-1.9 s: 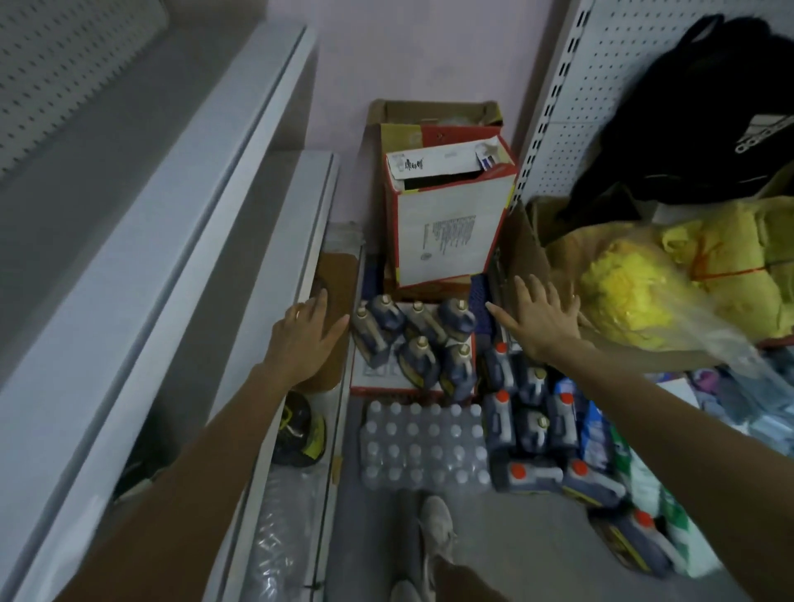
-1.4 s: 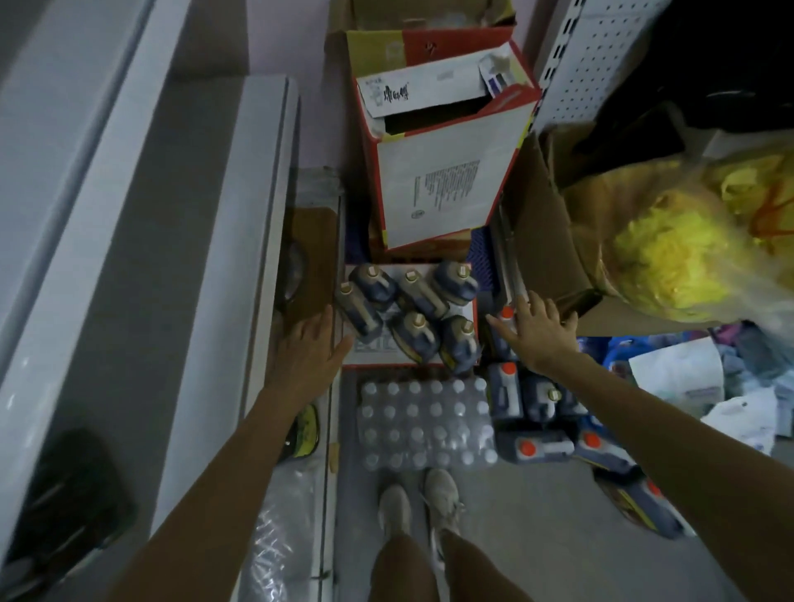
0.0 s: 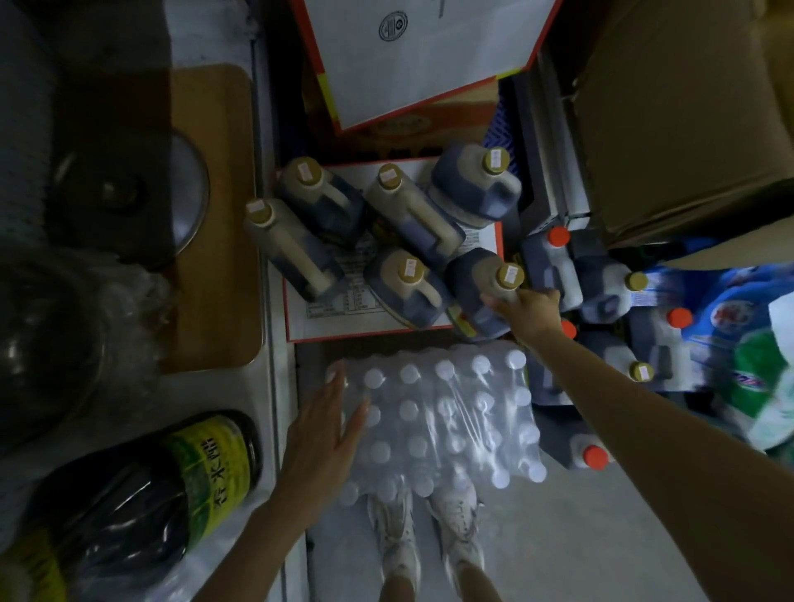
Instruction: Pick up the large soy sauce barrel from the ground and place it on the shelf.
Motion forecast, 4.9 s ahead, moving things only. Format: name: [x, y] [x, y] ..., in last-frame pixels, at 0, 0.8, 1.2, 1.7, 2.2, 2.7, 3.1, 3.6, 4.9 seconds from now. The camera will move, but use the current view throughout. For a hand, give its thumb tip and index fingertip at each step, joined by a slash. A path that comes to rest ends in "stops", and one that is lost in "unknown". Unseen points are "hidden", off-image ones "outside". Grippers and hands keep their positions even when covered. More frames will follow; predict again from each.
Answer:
tapered soy sauce jug with gold cap: [484, 292] [508, 322] [474, 377] [495, 403] hidden hidden hidden hidden hidden
left hand: [367, 403]/[341, 366] [456, 405]/[382, 330] [479, 471]/[417, 350] outside/[385, 347] unknown
right hand: [486, 294]/[504, 303] [523, 326]/[535, 330] [512, 392]/[493, 357] unknown

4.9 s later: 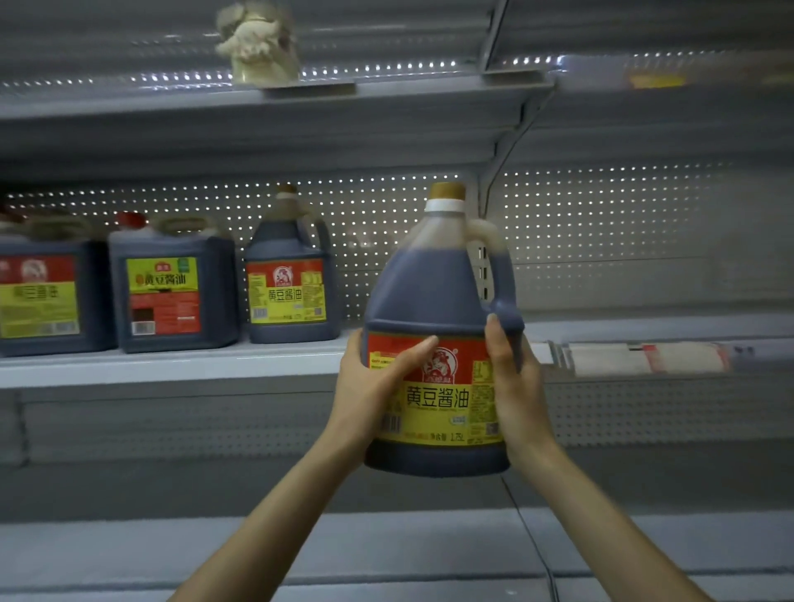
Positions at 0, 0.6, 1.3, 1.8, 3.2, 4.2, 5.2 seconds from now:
tapered soy sauce jug with gold cap: [442, 344] [409, 252] [407, 265] [406, 263] [385, 267] hidden hidden
left hand: [440, 354]/[404, 327] [407, 258]/[382, 252] [399, 259]/[373, 253] [426, 236]/[372, 203] [400, 328]/[377, 283] outside outside
right hand: [489, 336]/[468, 322] [438, 238]/[430, 247] [422, 248]/[420, 256] [384, 319]/[449, 257] [522, 344]/[552, 302] outside outside

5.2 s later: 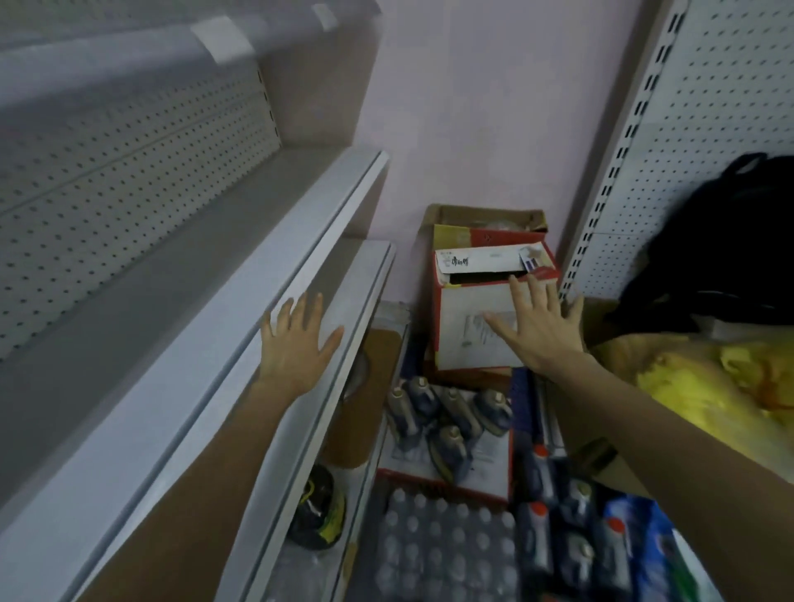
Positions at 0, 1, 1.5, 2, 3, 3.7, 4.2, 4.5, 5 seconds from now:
tapered soy sauce jug with gold cap: [449, 452] [449, 452] [449, 452] [450, 451] [450, 432] [460, 336] [440, 204] [436, 117] outside
left hand: [341, 329]/[316, 297] [397, 433]/[386, 440] [404, 453]/[391, 455] [406, 474]/[392, 462] [444, 464]/[419, 414] [448, 378]/[433, 351] [430, 252]/[420, 237] [425, 169]/[394, 150] outside
right hand: [488, 312]/[516, 273] [469, 455]/[492, 443] [444, 443]/[468, 444] [441, 444]/[458, 452] [446, 424]/[456, 426] [458, 273]/[459, 283] [437, 130]/[453, 117] [466, 80]/[466, 95] outside

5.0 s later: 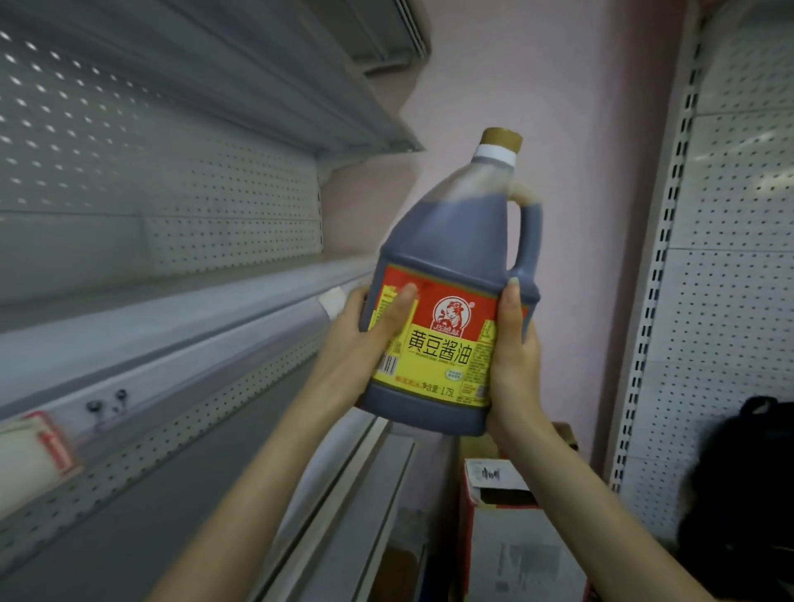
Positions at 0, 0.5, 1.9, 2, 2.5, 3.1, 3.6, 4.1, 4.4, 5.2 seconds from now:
tapered soy sauce jug with gold cap: [453, 295] [382, 270] hidden hidden hidden hidden hidden hidden hidden hidden
left hand: [422, 297]/[405, 290] [349, 256]/[316, 279] unknown
right hand: [500, 291]/[471, 293] [455, 265]/[396, 258] unknown

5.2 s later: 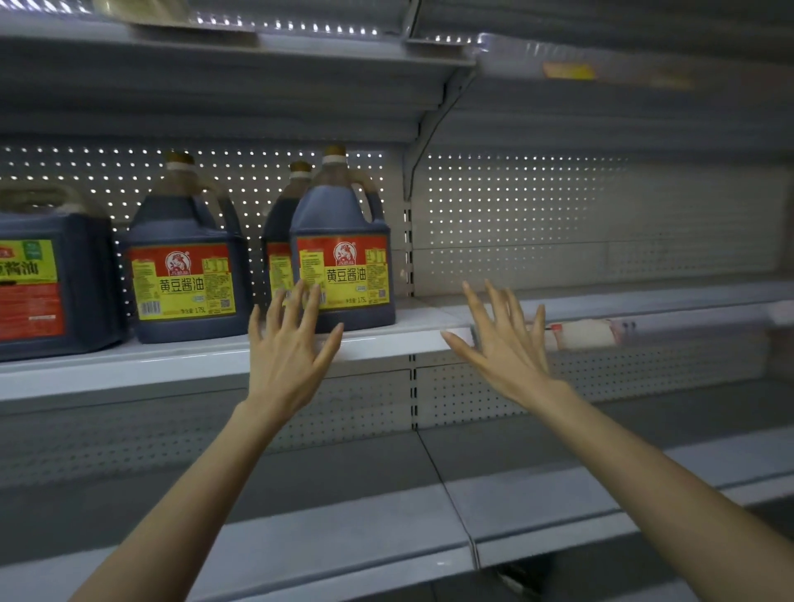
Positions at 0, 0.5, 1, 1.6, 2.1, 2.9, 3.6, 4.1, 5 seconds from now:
left hand: [340, 325]/[314, 283] [517, 378]/[474, 332] [716, 421]/[660, 361] outside outside outside outside outside outside
right hand: [449, 336]/[469, 279] [697, 402]/[724, 342] outside outside outside outside outside outside outside

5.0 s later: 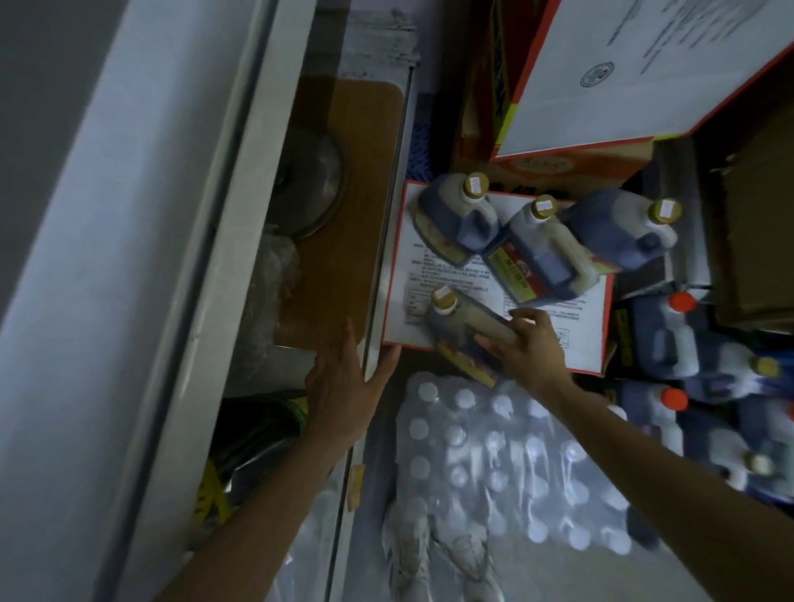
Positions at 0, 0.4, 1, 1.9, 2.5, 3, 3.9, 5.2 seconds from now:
rectangular soy sauce jug with gold cap: [473, 338] [526, 349] hidden hidden hidden hidden hidden hidden
left hand: [396, 348]/[345, 310] [472, 390]/[412, 302] unknown
right hand: [478, 337]/[491, 330] [538, 355]/[584, 344] unknown

